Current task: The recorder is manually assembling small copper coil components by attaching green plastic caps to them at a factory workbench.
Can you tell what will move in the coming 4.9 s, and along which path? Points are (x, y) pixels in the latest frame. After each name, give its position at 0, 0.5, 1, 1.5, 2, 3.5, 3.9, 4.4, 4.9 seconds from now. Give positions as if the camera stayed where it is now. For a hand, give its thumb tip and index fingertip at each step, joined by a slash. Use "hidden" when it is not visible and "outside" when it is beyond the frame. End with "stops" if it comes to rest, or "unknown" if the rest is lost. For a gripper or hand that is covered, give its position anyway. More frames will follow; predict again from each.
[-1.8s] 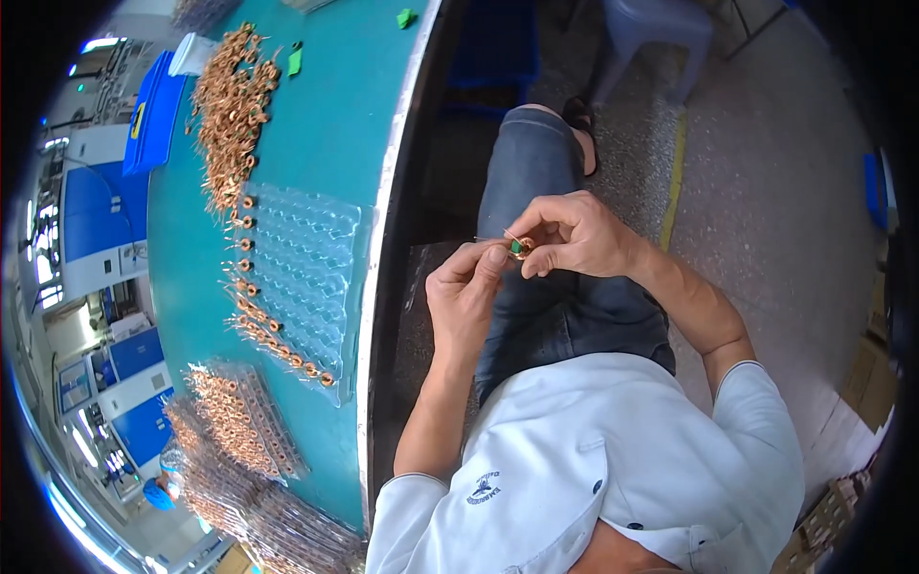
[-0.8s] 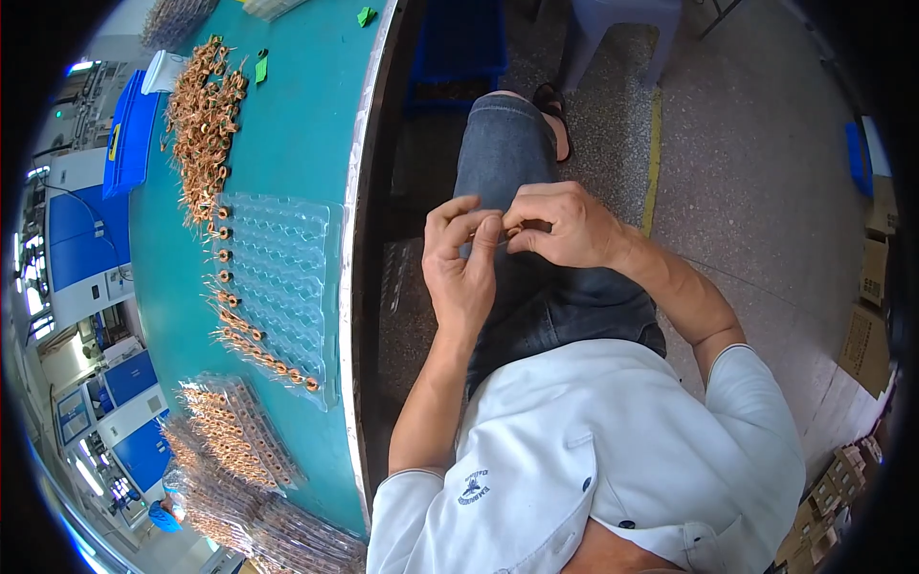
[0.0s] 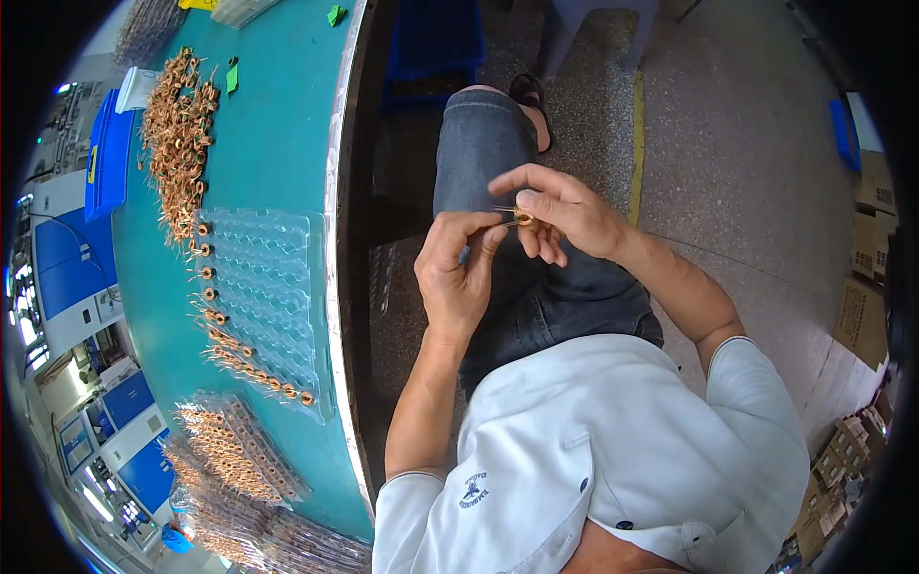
copper coil with green core: (524, 217) (521, 221) (520, 230) (521, 218) (503, 244) (282, 387) (245, 363) (257, 357) (257, 357)
copper coil with green core: hidden hidden hidden hidden hidden (201, 133) (230, 101) (325, 184) (451, 203)
left hand: (500, 230)/(492, 217) (500, 226)/(492, 210) (501, 223)/(504, 205) (512, 224)/(481, 191) (516, 249)/(509, 227) (272, 379)/(258, 387) (233, 369)/(234, 367) (307, 281)/(295, 262) (424, 229)/(438, 225)
right hand: (523, 198)/(498, 202) (517, 234)/(516, 217) (516, 254)/(520, 230) (512, 232)/(520, 204) (506, 218)/(496, 208) (200, 145)/(201, 127) (225, 111)/(233, 96) (333, 177)/(319, 172) (454, 216)/(445, 201)

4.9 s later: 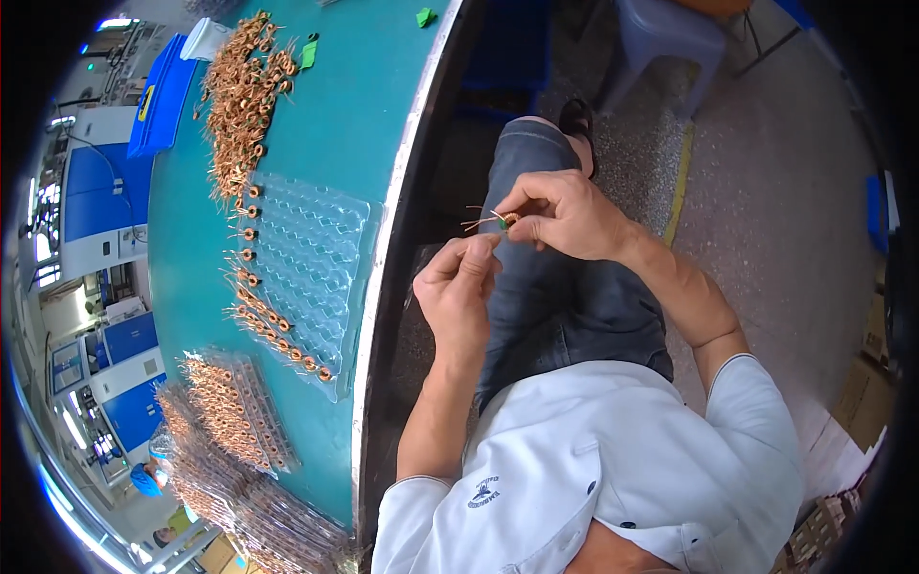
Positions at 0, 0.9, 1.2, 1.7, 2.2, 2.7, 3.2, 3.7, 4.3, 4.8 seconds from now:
copper coil with green core: (510, 221) (549, 216) (561, 216) (551, 234) (554, 241) (556, 250) (524, 269) (518, 279) (329, 375) (295, 337)
left hand: (482, 240)/(494, 239) (516, 223)/(513, 212) (542, 237)/(530, 213) (533, 248)/(529, 239) (530, 235)/(529, 239) (544, 250)/(509, 209) (534, 270)/(534, 258) (522, 285)/(516, 276) (322, 355)/(314, 360) (273, 339)/(272, 340)
right hand: (510, 233)/(504, 218) (550, 223)/(550, 215) (571, 199)/(545, 202) (547, 247)/(542, 224) (546, 256)/(551, 238) (545, 263)/(551, 241) (540, 246)/(528, 235) (507, 261)/(513, 259) (281, 91)/(264, 84) (285, 96)/(282, 93)

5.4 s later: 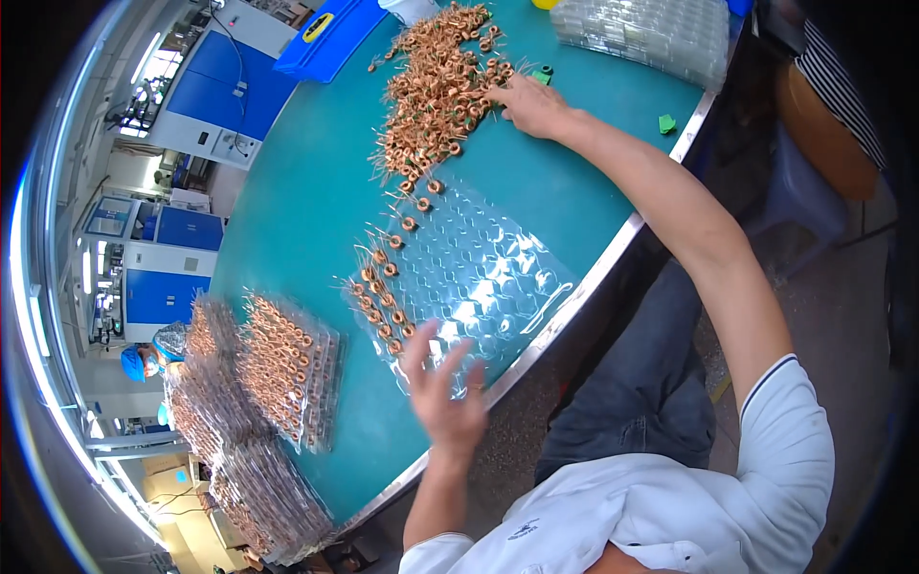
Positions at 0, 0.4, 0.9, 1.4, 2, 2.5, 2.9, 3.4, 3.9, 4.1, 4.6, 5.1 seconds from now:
copper coil with green core: (495, 98) (530, 111) (661, 352) (700, 376) (702, 373) (699, 380) (690, 381) (684, 391) (683, 392) (682, 392) (675, 396) (691, 381)
left hand: (479, 360)/(466, 341) (518, 336)/(513, 311) (649, 353)/(655, 348) (678, 376)/(677, 383) (679, 362)/(675, 364) (681, 387)/(686, 376) (677, 386)/(679, 373) (676, 388)/(668, 355) (671, 388)/(659, 359) (672, 396)/(670, 389) (673, 382)/(670, 380) (689, 397)/(685, 370)
right hand: (506, 115)/(498, 103) (530, 121)/(529, 115) (674, 349)/(662, 343) (693, 385)/(701, 374) (696, 379)/(704, 367) (706, 369)/(698, 377) (687, 390)/(691, 373) (674, 399)/(693, 390) (674, 399)/(691, 391) (674, 399)/(691, 389) (674, 404)/(680, 396) (689, 386)/(693, 375)

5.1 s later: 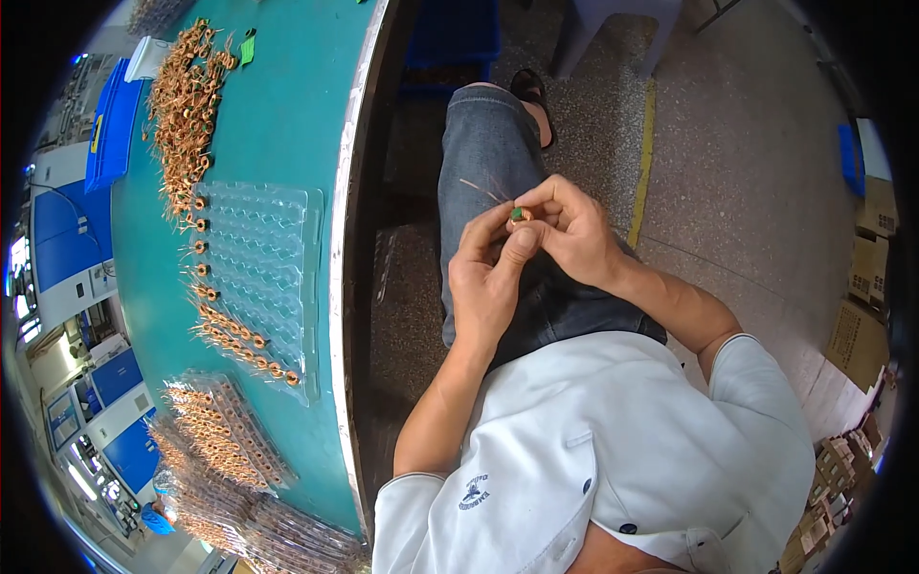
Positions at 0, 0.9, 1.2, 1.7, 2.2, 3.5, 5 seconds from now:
copper coil with green core: (521, 215) (522, 248) (515, 237) (501, 229) (434, 278) hidden (267, 350)
copper coil with green core: hidden hidden hidden hidden hidden (270, 140) (489, 197)
left hand: (528, 234)/(510, 208) (532, 255)/(521, 252) (522, 240)/(515, 237) (511, 235)/(504, 228) (463, 275)/(460, 273) (245, 362)/(218, 358) (465, 234)/(460, 237)
right hand: (520, 222)/(521, 207) (518, 229)/(525, 222) (518, 181)/(517, 170) (503, 214)/(512, 220) (450, 236)/(473, 245) (262, 144)/(265, 140) (493, 200)/(482, 187)

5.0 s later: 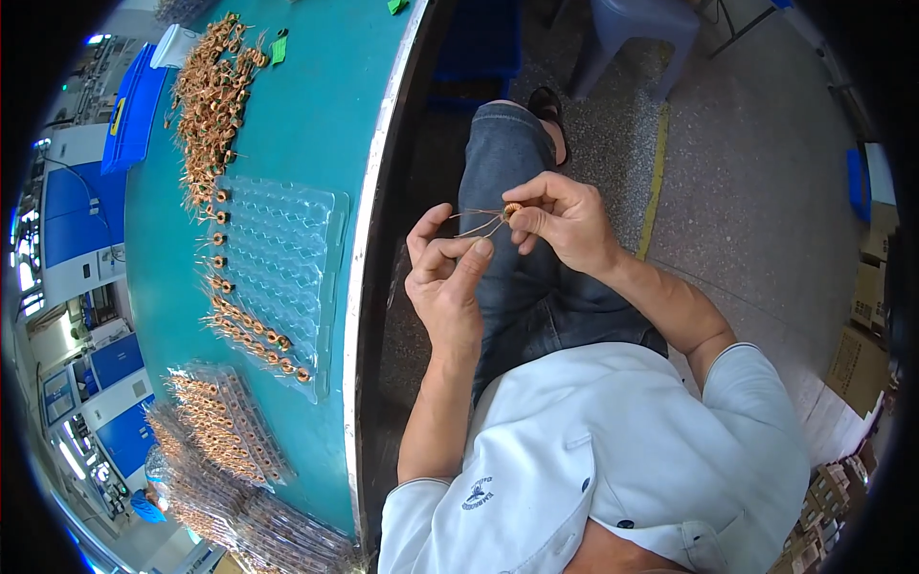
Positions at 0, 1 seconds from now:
left hand: (487, 245)/(481, 247) (494, 227)/(490, 216)

